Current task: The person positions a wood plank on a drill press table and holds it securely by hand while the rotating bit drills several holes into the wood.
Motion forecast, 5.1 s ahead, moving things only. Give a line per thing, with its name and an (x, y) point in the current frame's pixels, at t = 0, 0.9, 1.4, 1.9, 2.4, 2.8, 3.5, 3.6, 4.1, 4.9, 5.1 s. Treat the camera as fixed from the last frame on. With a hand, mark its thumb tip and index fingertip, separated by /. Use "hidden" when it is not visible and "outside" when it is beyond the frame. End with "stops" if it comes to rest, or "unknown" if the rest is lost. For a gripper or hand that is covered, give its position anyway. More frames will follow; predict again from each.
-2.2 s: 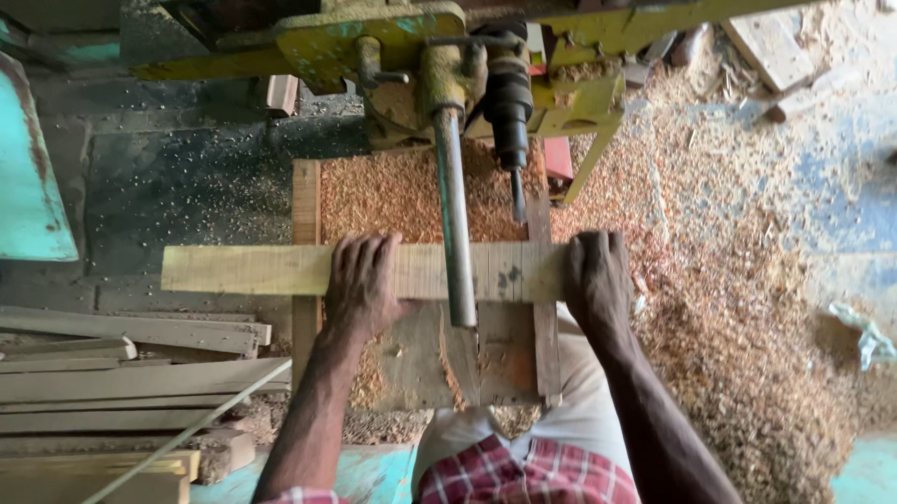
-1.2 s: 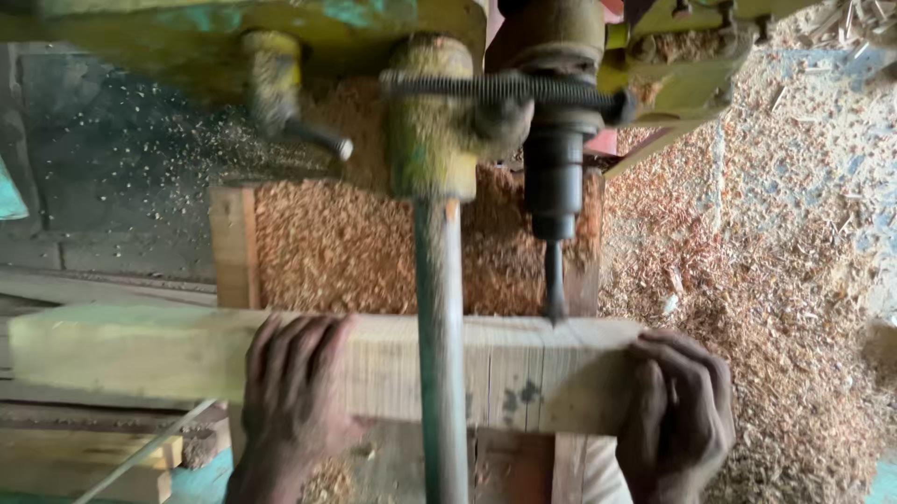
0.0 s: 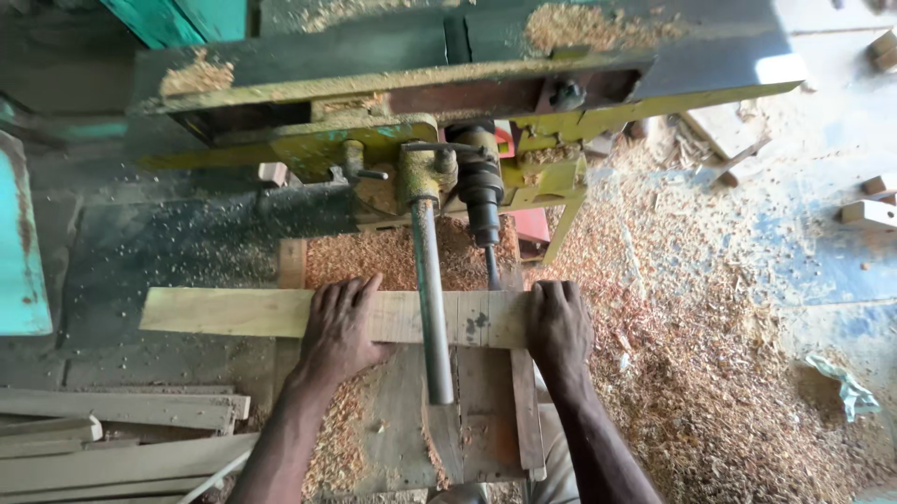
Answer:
long pale wood plank with pencil marks: (384, 316) (398, 305) (402, 328) (402, 325) (402, 334) (405, 333) (405, 333) (405, 332) (404, 330) (397, 328) (397, 331)
left hand: (404, 358)/(371, 271) (406, 351)/(389, 267) (422, 365)/(388, 292) (419, 366)/(386, 288) (427, 373)/(385, 298) (428, 370)/(385, 299) (431, 370)/(386, 302) (431, 370)/(387, 300) (427, 367)/(387, 297) (417, 370)/(384, 293) (420, 369)/(385, 293)
right hand: (537, 290)/(541, 290) (552, 303)/(554, 314) (557, 301)/(557, 301) (557, 295)/(556, 300) (554, 289)/(555, 298) (553, 284)/(556, 295) (553, 282)/(556, 292) (552, 282)/(555, 292) (553, 286)/(557, 294) (554, 296)/(554, 304) (553, 294)/(553, 301)

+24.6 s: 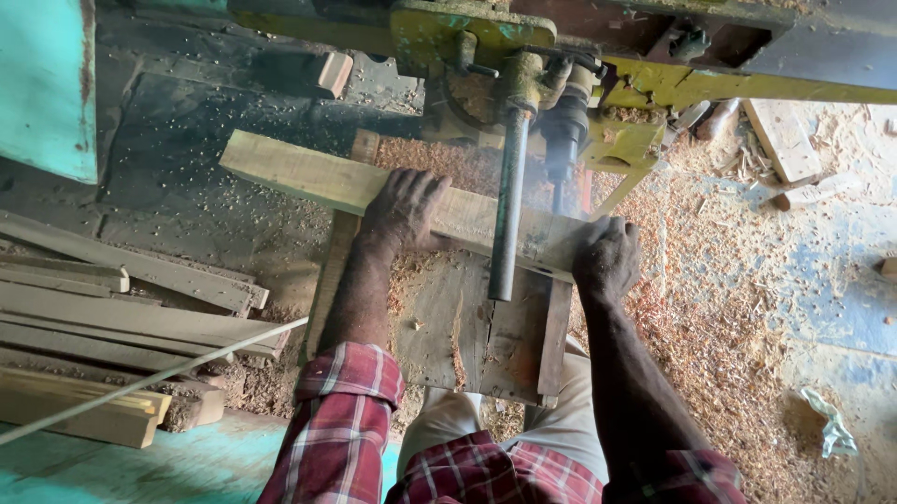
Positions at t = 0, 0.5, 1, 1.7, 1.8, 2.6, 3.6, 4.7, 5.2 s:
left hand: (458, 254)/(443, 173) (456, 253)/(442, 172) (457, 255)/(440, 172) (457, 257)/(440, 178) (459, 255)/(436, 177) (458, 261)/(435, 180) (462, 259)/(440, 184) (461, 255)/(430, 187) (458, 255)/(439, 180)
right hand: (604, 220)/(604, 233) (601, 225)/(602, 234) (605, 216)/(606, 226) (606, 210)/(605, 222) (607, 209)/(606, 220) (607, 206)/(602, 218) (610, 206)/(604, 221) (597, 216)/(603, 215) (590, 217)/(605, 212)

